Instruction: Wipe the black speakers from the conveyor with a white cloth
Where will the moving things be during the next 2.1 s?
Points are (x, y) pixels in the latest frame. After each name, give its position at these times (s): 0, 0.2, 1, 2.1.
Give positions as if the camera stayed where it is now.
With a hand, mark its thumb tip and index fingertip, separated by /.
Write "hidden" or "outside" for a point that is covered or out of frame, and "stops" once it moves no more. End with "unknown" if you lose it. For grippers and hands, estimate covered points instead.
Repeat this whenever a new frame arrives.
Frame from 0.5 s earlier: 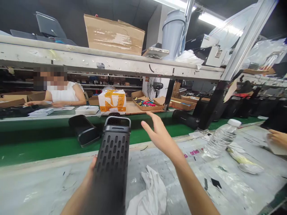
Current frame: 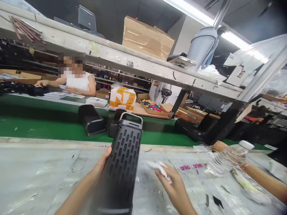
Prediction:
black speaker with handle: (122, 164) (122, 162) (125, 155) (125, 153)
white cloth: (159, 169) (152, 150) (136, 164) hidden
right hand: (156, 171)/(151, 168) (151, 155)/(147, 148) (137, 170)/(131, 168) unknown

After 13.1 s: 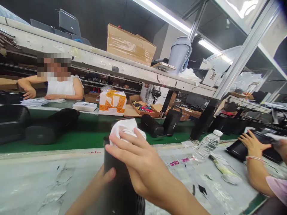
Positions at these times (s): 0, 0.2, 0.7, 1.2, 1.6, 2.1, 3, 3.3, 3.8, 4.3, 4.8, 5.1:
black speaker with handle: hidden (115, 175) (108, 166) (119, 161) (126, 158) (122, 156) (105, 167) (103, 164) (105, 168) stops
white cloth: (126, 130) (123, 138) (129, 158) hidden hidden hidden (131, 158) (112, 191) (123, 176) (123, 182) (122, 187) (122, 187)
right hand: (131, 154)/(108, 147) (127, 165)/(107, 163) (138, 164)/(127, 158) (131, 145)/(131, 137) (131, 158)/(138, 138) (138, 171)/(130, 144) (131, 157)/(126, 155) (111, 198)/(107, 196) (117, 184)/(118, 181) (119, 179)/(122, 178) (117, 193)/(121, 153) (117, 196)/(119, 153)

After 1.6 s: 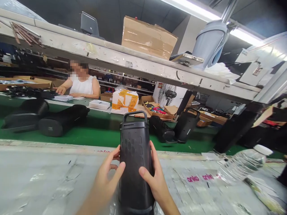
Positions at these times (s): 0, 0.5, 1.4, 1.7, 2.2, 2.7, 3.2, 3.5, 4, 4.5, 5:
black speaker with handle: (135, 164) (130, 163) (112, 171) (111, 167) (111, 172) stops
white cloth: hidden hidden (140, 165) (118, 202) (130, 187) (131, 195) (128, 200) (128, 201) (127, 201) (125, 205) (127, 202)
left hand: (122, 159)/(120, 148) (124, 177)/(106, 146) (110, 146)/(111, 146) (109, 145)/(112, 144) (110, 146)/(113, 144) (110, 147)/(114, 144) (112, 148)/(115, 144) stops
right hand: (141, 167)/(150, 142) (150, 189)/(140, 149) (141, 164)/(135, 160) (115, 211)/(111, 208) (123, 195)/(125, 192) (126, 189)/(129, 189) (122, 208)/(129, 157) (122, 212)/(128, 157) (121, 210)/(128, 156) (121, 209)/(128, 157) (121, 213)/(128, 157)

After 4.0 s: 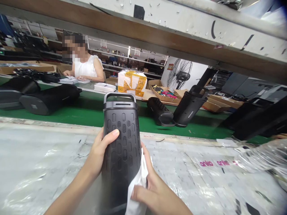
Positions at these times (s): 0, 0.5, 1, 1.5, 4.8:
black speaker with handle: (121, 155) (122, 155) (122, 156) (122, 154) (162, 133)
left hand: (119, 130)/(122, 124) (118, 130)/(121, 124) (119, 130)/(122, 125) (119, 129)/(122, 126) (128, 137)/(131, 131)
right hand: (133, 194)/(137, 139) (132, 193)/(137, 140) (133, 198)/(137, 140) (127, 195)/(135, 138) unknown

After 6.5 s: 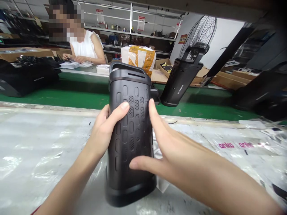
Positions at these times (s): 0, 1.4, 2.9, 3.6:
black speaker with handle: (180, 80) (180, 80) (120, 109) (122, 114)
black speaker with handle: (130, 134) (275, 77) stops
left hand: (125, 104)/(129, 106) (126, 89)/(120, 82) (125, 45)/(121, 66) (126, 45)/(127, 61)
right hand: (131, 158)/(151, 101) outside (176, 86)/(162, 61) (134, 131)/(152, 67)

